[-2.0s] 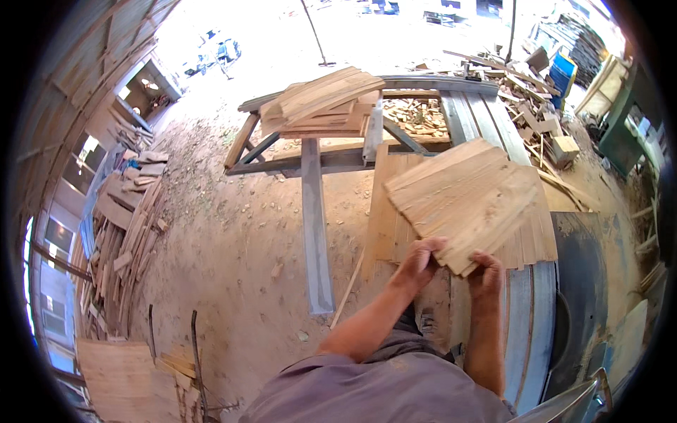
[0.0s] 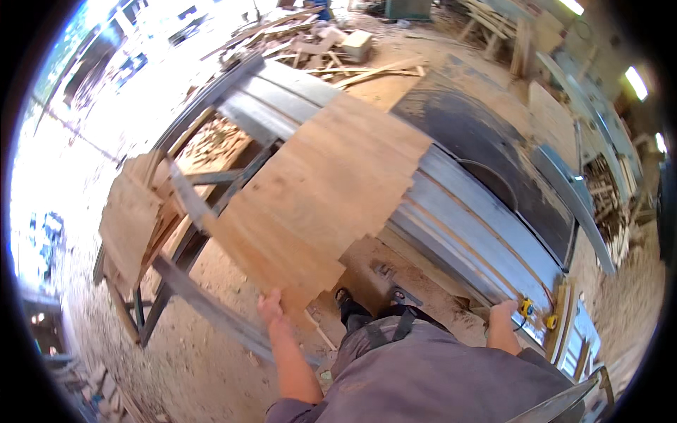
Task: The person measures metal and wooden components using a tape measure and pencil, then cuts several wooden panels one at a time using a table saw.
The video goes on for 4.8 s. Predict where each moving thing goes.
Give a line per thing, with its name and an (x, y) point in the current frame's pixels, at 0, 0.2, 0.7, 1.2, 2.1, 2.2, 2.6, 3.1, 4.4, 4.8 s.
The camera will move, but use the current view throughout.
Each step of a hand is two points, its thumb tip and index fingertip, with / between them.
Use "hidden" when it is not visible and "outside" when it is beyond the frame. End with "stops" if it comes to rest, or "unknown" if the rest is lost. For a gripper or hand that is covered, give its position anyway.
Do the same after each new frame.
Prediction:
large glued wooden panel with knot: (317, 196) (325, 199) (318, 214) (312, 204) (320, 206) (332, 208) (345, 222) (349, 222) (354, 191) (320, 157)
metal sliding saw table: (455, 217) (456, 225) (455, 231) (448, 226) (454, 227) (466, 221) (466, 221) (478, 234) (493, 214) (493, 214)
left hand: (278, 287)/(273, 281) (275, 298)/(268, 290) (268, 302)/(264, 298) (262, 299)/(260, 293) (273, 301)/(271, 300) (288, 305)/(283, 306) (308, 320)/(298, 323) (307, 331)/(306, 325) (223, 362)/(238, 355) (173, 356)/(192, 346)
right hand: (517, 300)/(509, 299) (514, 315)/(502, 327) (517, 309)/(504, 326) (521, 313)/(513, 312) (537, 330)/(532, 338) (544, 333)/(537, 341) (549, 337)/(542, 339) (548, 350)/(542, 359) (408, 210)/(413, 169) (356, 155)/(380, 114)

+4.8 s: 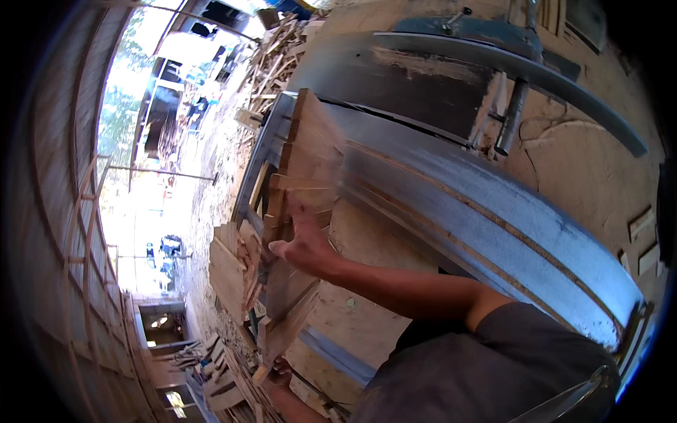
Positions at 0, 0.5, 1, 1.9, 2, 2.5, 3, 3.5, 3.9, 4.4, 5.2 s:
large glued wooden panel with knot: (301, 211) (315, 219) (330, 232) (398, 185) (401, 169) (397, 150) (400, 149) (398, 149) (393, 146) (395, 148) (396, 141)
metal sliding saw table: (455, 211) (455, 211) (455, 211) (455, 211) (455, 211) (455, 211) (455, 211) (475, 203) (468, 195) (470, 192) (474, 192)
left hand: (257, 359)/(270, 351) (292, 365)/(291, 357) (310, 366)/(308, 358) (370, 298)/(356, 289) (379, 283)/(368, 273) (378, 262)/(366, 255) (386, 256)/(367, 256) (443, 197)/(439, 191) (443, 198)/(440, 191) (439, 197)/(438, 189) (437, 185)/(435, 175)
right hand: (272, 243)/(292, 190) (299, 258)/(316, 200) (316, 252)/(329, 215) (476, 173)/(476, 154) (479, 154)/(478, 145) (473, 140)/(480, 151) (479, 134)/(492, 139) (504, 98)/(486, 92) (493, 89)/(479, 85) (488, 90)/(474, 85) (485, 88)/(471, 81)

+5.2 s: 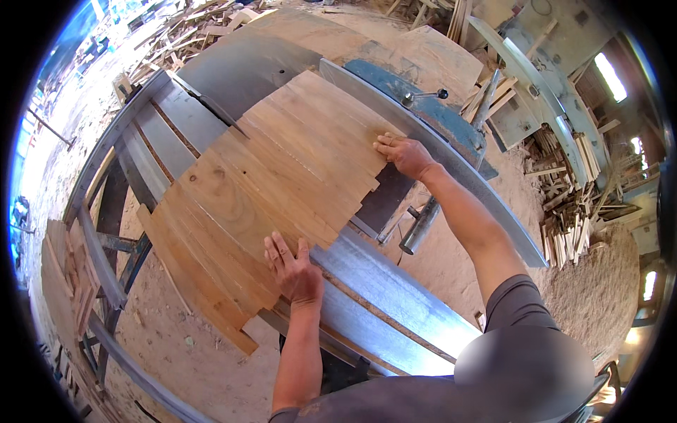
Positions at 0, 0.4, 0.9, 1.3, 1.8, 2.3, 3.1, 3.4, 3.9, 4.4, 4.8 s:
large glued wooden panel with knot: (264, 185) (264, 198) (260, 187) (256, 191) (256, 193) (250, 196) (231, 228) (230, 227) (230, 238) (219, 227) (196, 257)
metal sliding saw table: (354, 286) (367, 284) (363, 269) (365, 268) (357, 268) (355, 263) (359, 263) (352, 258) (350, 253) (359, 254) (333, 261)
left hand: (300, 252)/(301, 240) (303, 249)/(305, 238) (304, 244)/(305, 237) (304, 247)/(305, 237) (302, 246)/(304, 235) (300, 248)/(302, 234) (300, 238)/(299, 225) (299, 237)/(297, 224) (246, 305)/(232, 295) (204, 282)/(208, 277) (151, 313)/(159, 306)
right hand: (389, 157)/(377, 145) (402, 157)/(391, 146) (397, 156)/(391, 144) (398, 154)/(391, 141) (393, 154)/(388, 136) (391, 152)/(384, 133) (448, 187)/(440, 177) (444, 342)/(436, 330) (411, 362)/(409, 349) (420, 360)/(416, 348) (286, 320)/(289, 292)

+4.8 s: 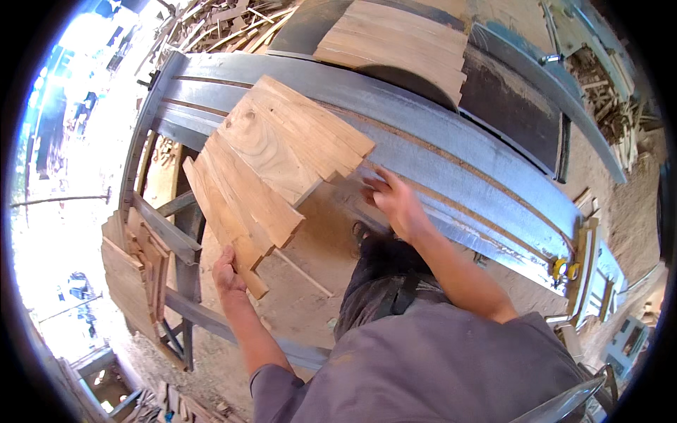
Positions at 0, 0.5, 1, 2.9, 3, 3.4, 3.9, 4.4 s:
large glued wooden panel with knot: (270, 164) (262, 173) (231, 172) (244, 145) (242, 143) (246, 120) stops
left hand: (225, 246)/(233, 238) (205, 266)/(206, 249) (168, 266)/(171, 249) (229, 232)/(218, 226) (230, 230)/(220, 223) (214, 199)/(206, 190) (316, 44)/(316, 34) (366, 23)/(371, 6)
right hand: (375, 195)/(373, 171) (348, 136)/(338, 149) (321, 99)/(304, 115) (336, 161)/(335, 154) (336, 165)/(336, 159) (323, 179)/(322, 174) (321, 166)/(319, 161) (296, 67)/(318, 77)

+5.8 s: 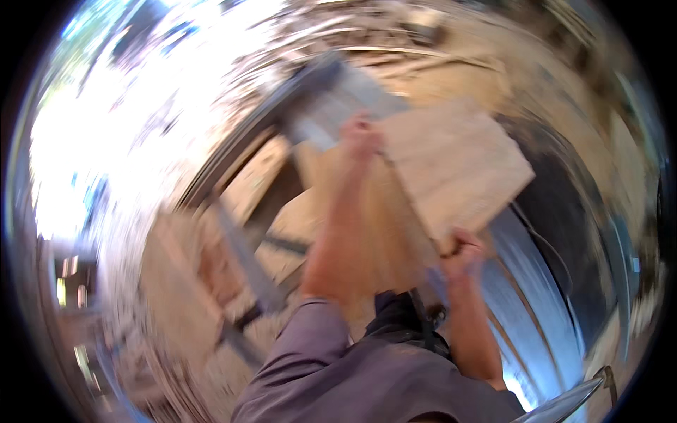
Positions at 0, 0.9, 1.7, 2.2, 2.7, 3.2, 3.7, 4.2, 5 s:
large glued wooden panel with knot: (365, 227) (365, 227) (365, 227) (447, 238) (438, 264) (439, 271) (438, 267) (440, 274) (460, 361)
sawn rectangular wooden panel: (453, 169) (188, 320) (176, 300) stops
metal sliding saw table: (513, 280) (513, 280) (513, 280) (520, 305) (512, 310) (523, 311) (513, 312) (518, 308) (552, 400)
left hand: (372, 131)/(365, 114) (201, 400)/(195, 403) (213, 333)/(217, 320) (400, 315)/(400, 314) (400, 340)/(402, 339) (404, 349)/(405, 346) (397, 346)/(396, 344) (403, 356)/(403, 352) outside
right hand: (456, 233)/(453, 220) (245, 344)/(233, 322) (431, 364)/(429, 351) (536, 381)/(550, 377) (537, 381)/(549, 376) (540, 383)/(552, 378) (534, 386)/(549, 377) (537, 386)/(551, 378) (489, 405)/(509, 399)

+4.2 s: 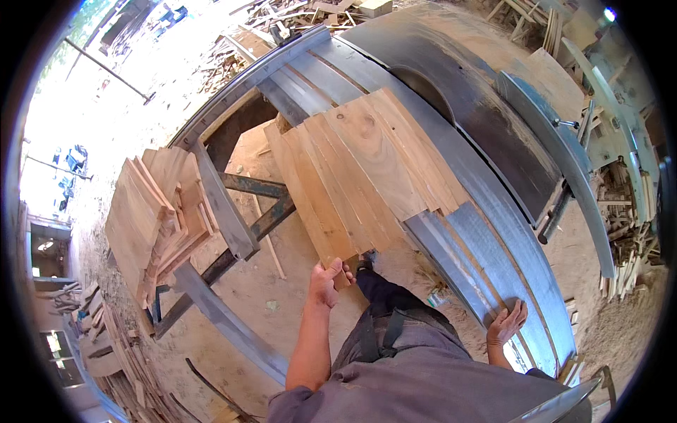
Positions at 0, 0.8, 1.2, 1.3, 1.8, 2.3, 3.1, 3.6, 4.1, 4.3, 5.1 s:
large glued wooden panel with knot: (360, 171) (367, 197) (426, 161) (450, 166) (479, 132) (429, 117) (446, 122) (423, 219) (406, 200) (410, 200) (393, 160)
metal sliding saw table: (460, 222) (518, 287) (518, 287) (518, 287) (518, 287) (518, 287) (518, 287) (518, 287) (518, 287) (495, 260) (493, 247)
left hand: (338, 260)/(339, 259) (397, 328)/(391, 303) (517, 314)/(501, 275) (522, 304)/(508, 259) (490, 282)/(474, 245) (467, 268)/(450, 235) (470, 276)/(460, 250) (427, 302)/(439, 272) (418, 281)/(420, 253) (383, 269)/(365, 255) (378, 185)/(357, 177)
right hand: (506, 311)/(520, 300) (441, 306)/(458, 282) (456, 278)/(474, 236) (476, 263)/(486, 232) (513, 221)/(518, 193) (486, 221)/(503, 149) (501, 217)/(512, 156) (483, 244)/(488, 221) (503, 263)/(514, 243) (516, 283)/(528, 267) (523, 302)/(533, 284)

